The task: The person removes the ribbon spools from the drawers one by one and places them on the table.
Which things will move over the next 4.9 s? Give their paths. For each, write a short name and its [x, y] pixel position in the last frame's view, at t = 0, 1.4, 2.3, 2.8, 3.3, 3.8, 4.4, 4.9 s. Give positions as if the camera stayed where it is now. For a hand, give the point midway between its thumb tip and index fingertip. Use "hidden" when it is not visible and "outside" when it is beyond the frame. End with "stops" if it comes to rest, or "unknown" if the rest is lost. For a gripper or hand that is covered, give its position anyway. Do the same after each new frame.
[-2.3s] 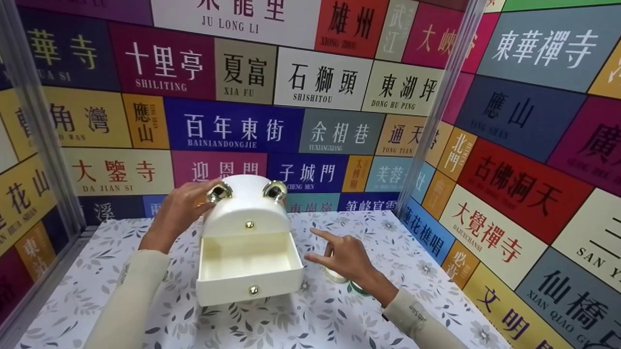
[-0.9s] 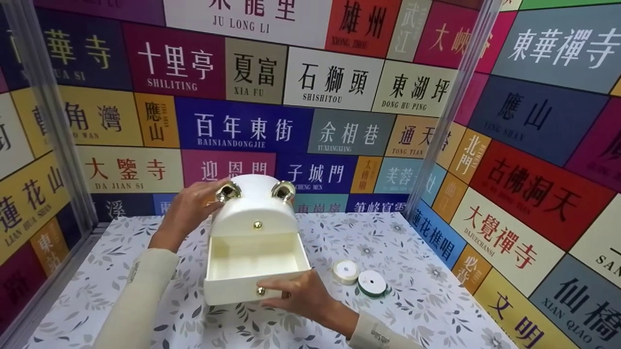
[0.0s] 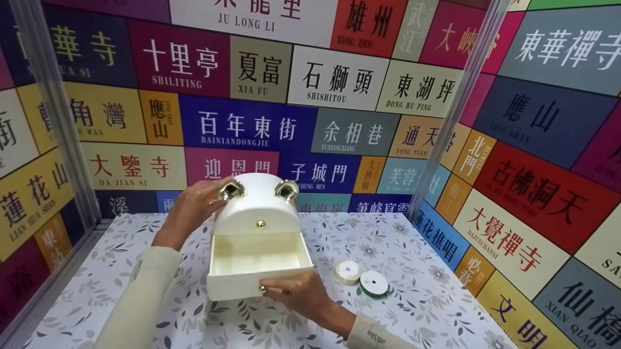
white rectangular drawer with gold knob: [261, 269] [257, 248] stops
white curved drawer with gold knob: hidden [254, 268] [254, 268] [254, 268] [253, 269] [253, 269] [255, 273] [254, 282]
right hand: [269, 285] [266, 245] [264, 254] [262, 267] [261, 267] [262, 265] [266, 277] [263, 291]

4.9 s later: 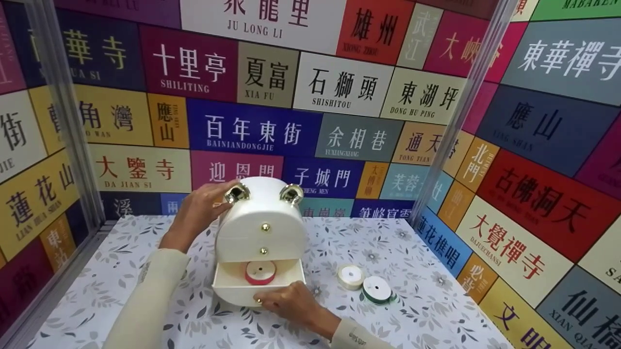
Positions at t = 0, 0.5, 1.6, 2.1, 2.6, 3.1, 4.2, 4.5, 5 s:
red ribbon spool: [260, 272] [260, 272] [260, 272] [262, 281] [261, 280] [261, 280] [300, 272] [327, 276] [353, 297]
right hand: [267, 295] [269, 307] [271, 289] [269, 272] [270, 280] [270, 282] [305, 267] [332, 272] [360, 293]

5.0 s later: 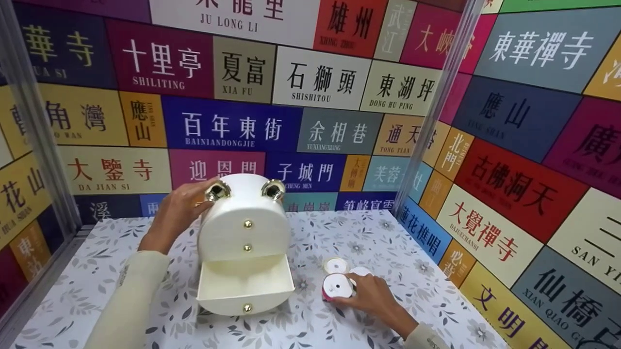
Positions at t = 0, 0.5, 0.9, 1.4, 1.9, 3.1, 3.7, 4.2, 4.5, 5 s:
right hand: [345, 283] [353, 288] [353, 289] [352, 287] [347, 284] [289, 274] [254, 314] [254, 309] [255, 307] [259, 296]

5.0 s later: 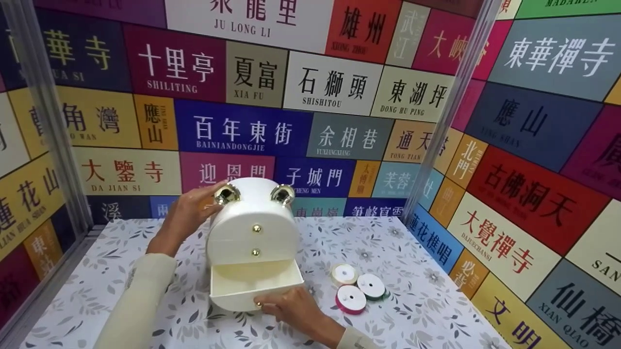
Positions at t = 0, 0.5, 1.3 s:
white curved drawer with gold knob: [255, 288] [254, 282] [250, 275]
right hand: [266, 301] [262, 290] [260, 276]

